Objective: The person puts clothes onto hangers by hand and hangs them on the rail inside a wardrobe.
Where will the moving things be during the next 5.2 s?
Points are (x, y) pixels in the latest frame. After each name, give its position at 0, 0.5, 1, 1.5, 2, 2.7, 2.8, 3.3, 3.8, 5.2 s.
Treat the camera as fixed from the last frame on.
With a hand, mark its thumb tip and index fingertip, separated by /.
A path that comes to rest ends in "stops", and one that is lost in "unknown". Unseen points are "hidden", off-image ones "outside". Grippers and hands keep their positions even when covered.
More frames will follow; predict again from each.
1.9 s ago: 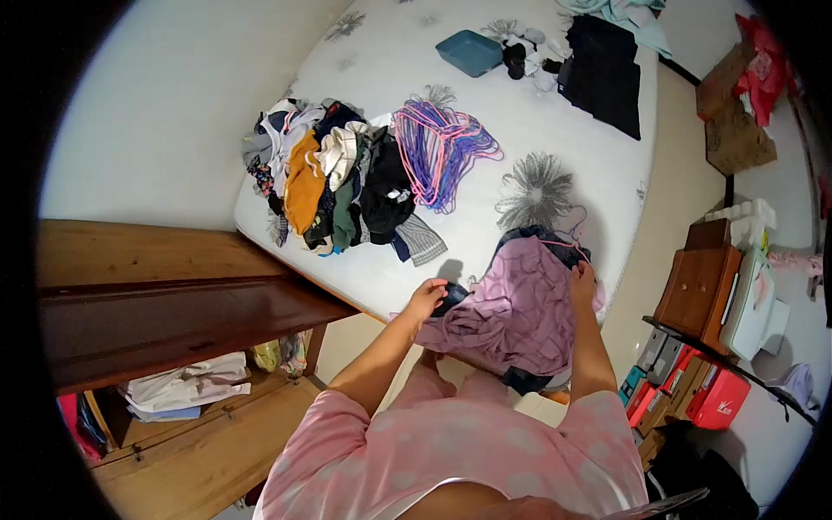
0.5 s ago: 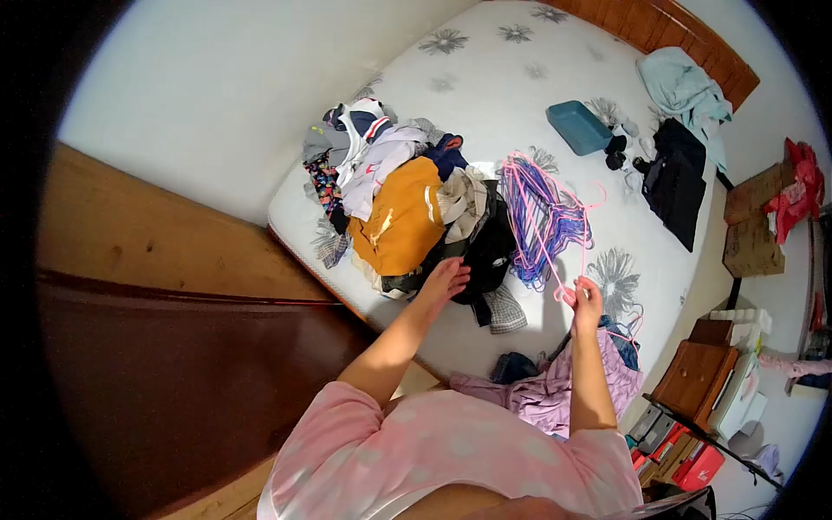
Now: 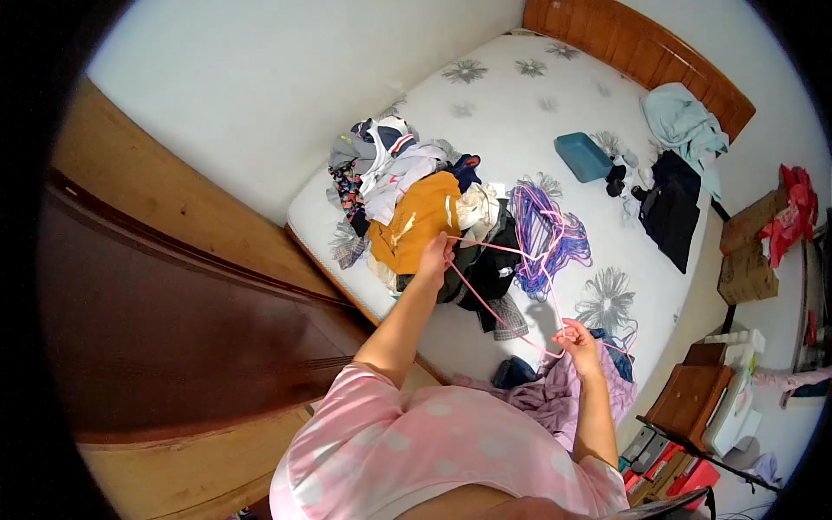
mustard yellow sweatshirt: (416, 221) (412, 222) (419, 220) (470, 294) (559, 365) (579, 405) (586, 413) (602, 426) (575, 407) (596, 433)
pink plastic hanger: (517, 283) (529, 316) (539, 329) (568, 360) (597, 414) (646, 386) (652, 395) (682, 400) (669, 455) (666, 467)
left hand: (443, 231)/(454, 242) (447, 226)/(431, 214) (422, 219)/(421, 224) (511, 300)/(513, 300) (563, 371)/(576, 365) (600, 415)/(601, 390) (608, 428)/(616, 399) (644, 441)/(640, 438) (627, 401)/(627, 404) (650, 451)/(644, 437)
right hand: (561, 338)/(563, 321) (573, 310)/(560, 314) (576, 329)/(565, 331) (586, 346)/(573, 344) (618, 379)/(608, 369) (632, 418)/(637, 403) (637, 430)/(642, 413) (666, 425)/(669, 418) (681, 462)/(681, 453) (674, 463)/(686, 445)

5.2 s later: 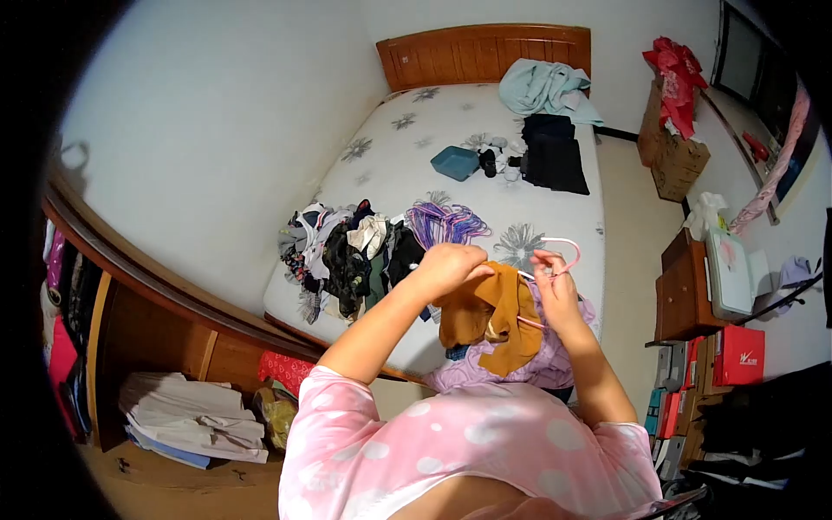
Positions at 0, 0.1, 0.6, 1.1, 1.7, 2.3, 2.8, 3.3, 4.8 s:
mustard yellow sweatshirt: (491, 316) (491, 320) (503, 303) (476, 284) (479, 299) (479, 294) (485, 289) (494, 298) (495, 284)
pink plastic hanger: (536, 283) (541, 269) (493, 241) (472, 223) (466, 223) (455, 219) (457, 234) (463, 247) (512, 220)
left hand: (490, 273)/(474, 264) (509, 281)/(494, 272) (478, 237)/(472, 242) (442, 214)/(456, 232) (428, 215)/(454, 228) (419, 215)/(441, 225) (431, 227)/(442, 243) (454, 244)/(445, 250) (416, 237)/(418, 233)
right hand: (538, 273)/(540, 254) (524, 272)/(530, 249) (584, 257)/(574, 256) (510, 283)/(505, 276) (489, 282)/(493, 272) (532, 282)/(522, 276) (558, 265)/(557, 256) (552, 276)/(540, 245) (565, 240)/(567, 237)

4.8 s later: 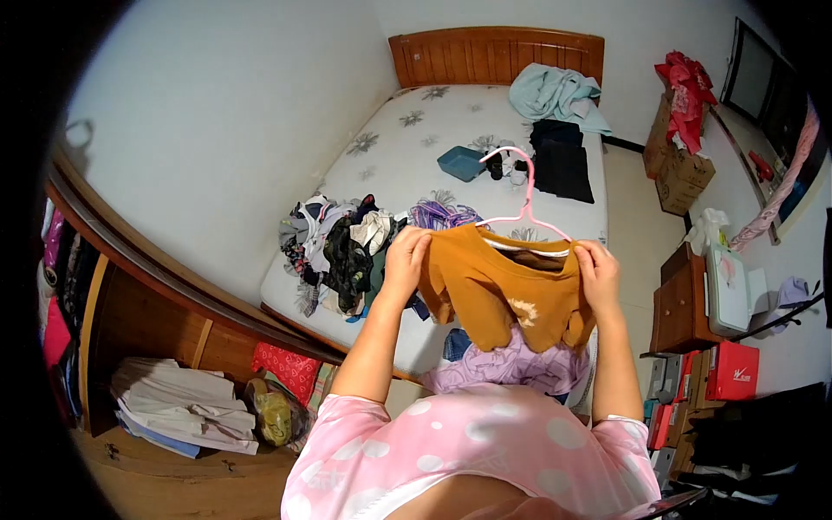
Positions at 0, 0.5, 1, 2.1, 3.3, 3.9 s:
mustard yellow sweatshirt: (504, 289) (508, 291) (487, 304) (479, 394) (535, 332) (534, 316)
pink plastic hanger: (525, 226) (513, 242) (482, 244) (518, 334) (517, 298) (513, 294)
lilac trousers on a pink hanger: (517, 364) (517, 364) (517, 364) hidden (547, 318) (542, 319)
blue jeans on a purple hanger: (456, 343) (456, 343) (456, 343) (456, 343) (554, 271) (548, 275)
left hand: (428, 236)/(430, 233) (444, 246)/(440, 245) (416, 254)/(411, 251) (421, 357)/(420, 344) (514, 293)/(516, 296) (512, 291)/(514, 294)
right hand: (576, 249)/(579, 246) (578, 253)/(576, 254) (582, 277)/(582, 254) (555, 389)/(557, 388) (575, 296)/(579, 291) (571, 283)/(574, 282)

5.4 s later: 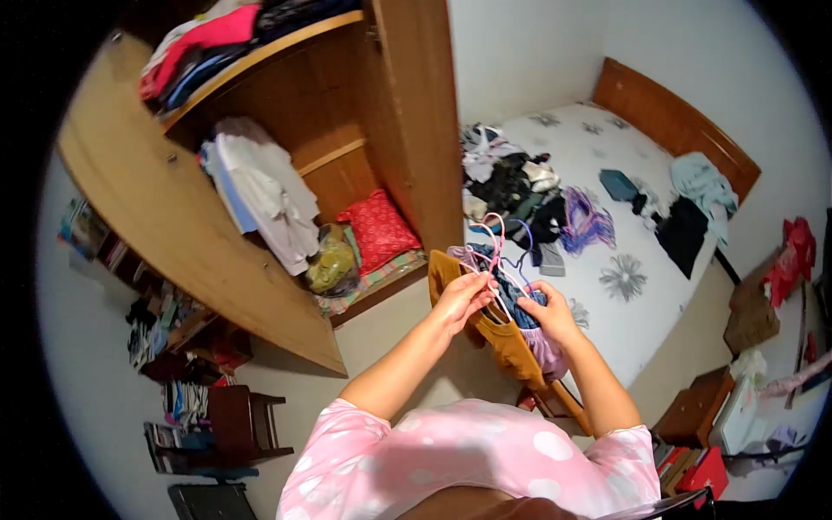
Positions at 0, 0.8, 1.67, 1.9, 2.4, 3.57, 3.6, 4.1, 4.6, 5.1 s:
mustard yellow sweatshirt: (497, 335) (289, 290) (278, 163) (263, 145) (242, 143) (217, 132) stops
pink plastic hanger: (484, 276) (307, 231) (266, 137) (251, 117) (238, 106) (221, 117) stops
lilac trousers on a pink hanger: (543, 346) (364, 303) (321, 178) (312, 164) (294, 158) (275, 176) (275, 177) (270, 182) (276, 176) (262, 153)
blue jeans on a purple hanger: (523, 304) (351, 248) (331, 163) (328, 152) (318, 142) (297, 150) (296, 151) (303, 174) (307, 155) (312, 159)
left hand: (483, 273)/(491, 279) (325, 247)/(312, 238) (280, 170)/(271, 157) (262, 144)/(255, 135) (242, 122)/(244, 113) (279, 158)/(265, 146) (278, 158)/(264, 147) (268, 160)/(263, 152) (276, 156)/(271, 145) (256, 144)/(255, 130)
right hand: (520, 301)/(524, 295) (330, 249)/(336, 242) (311, 150)/(319, 148) (305, 140)/(312, 139) (293, 132)/(299, 130) (267, 138)/(272, 137) (266, 139)/(271, 138) (271, 147)/(273, 140) (279, 150)/(281, 143) (282, 133)/(281, 123)

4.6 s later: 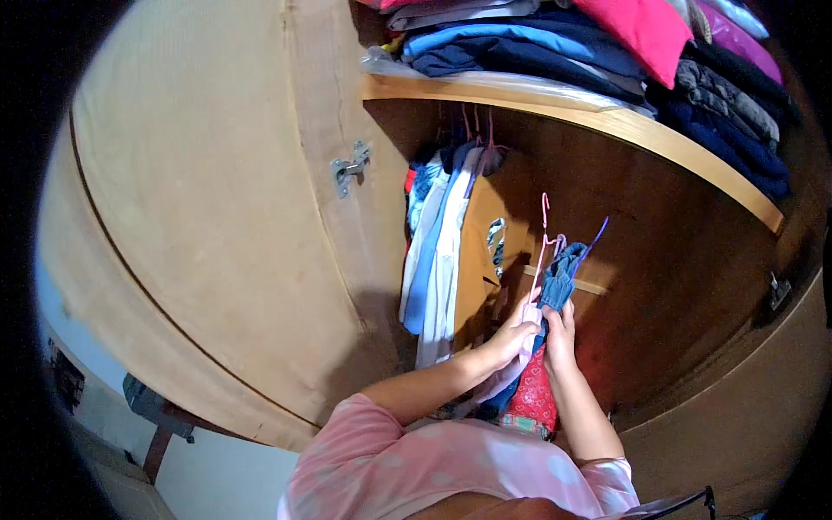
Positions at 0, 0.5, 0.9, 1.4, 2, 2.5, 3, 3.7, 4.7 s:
lilac trousers on a pink hanger: (512, 357) (522, 305) (510, 277) (487, 275) (483, 277) (461, 293) (457, 293) (457, 293) hidden
blue jeans on a purple hanger: (554, 292) (557, 309) (559, 290) (528, 268) (529, 264) (492, 267) (490, 254) (490, 254) hidden
left hand: (537, 329)/(539, 289) (524, 281)/(536, 244) (517, 203)/(523, 176) (485, 213)/(492, 190) (480, 203)/(493, 180) (467, 209)/(476, 180) (549, 297)/(557, 284) outside outside
right hand: (545, 310)/(552, 290) (572, 299)/(578, 267) (580, 258)/(583, 225) (546, 194)/(544, 189) (532, 237)/(548, 210) (473, 227)/(497, 196) (547, 306)/(554, 282) outside outside

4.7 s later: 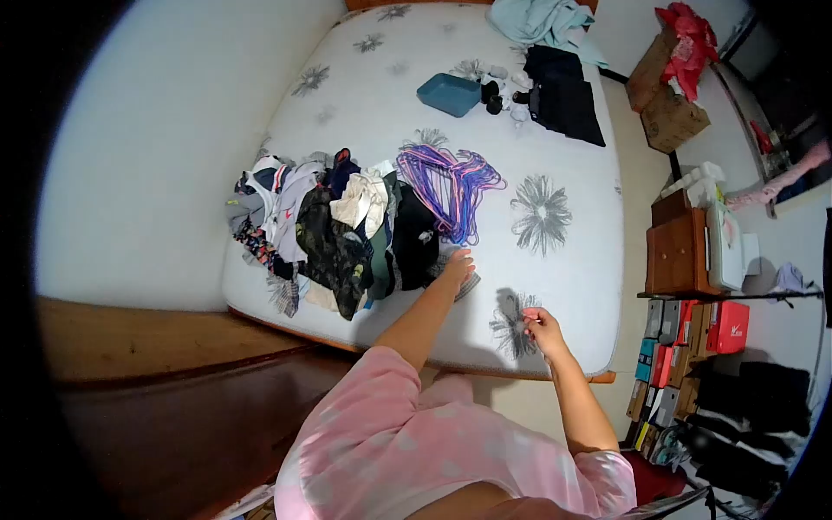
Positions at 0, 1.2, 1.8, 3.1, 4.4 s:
purple plastic hanger: hidden hidden (453, 179) (429, 119) (493, 254)
left hand: (473, 258)/(470, 249) (482, 211)/(483, 210) (459, 201)/(449, 203) (430, 160)/(437, 158) (358, 246)/(363, 237)
right hand: (527, 322)/(523, 313) (527, 266)/(522, 263) (536, 274)/(530, 271) (503, 228)/(499, 223) (516, 232)/(506, 230)

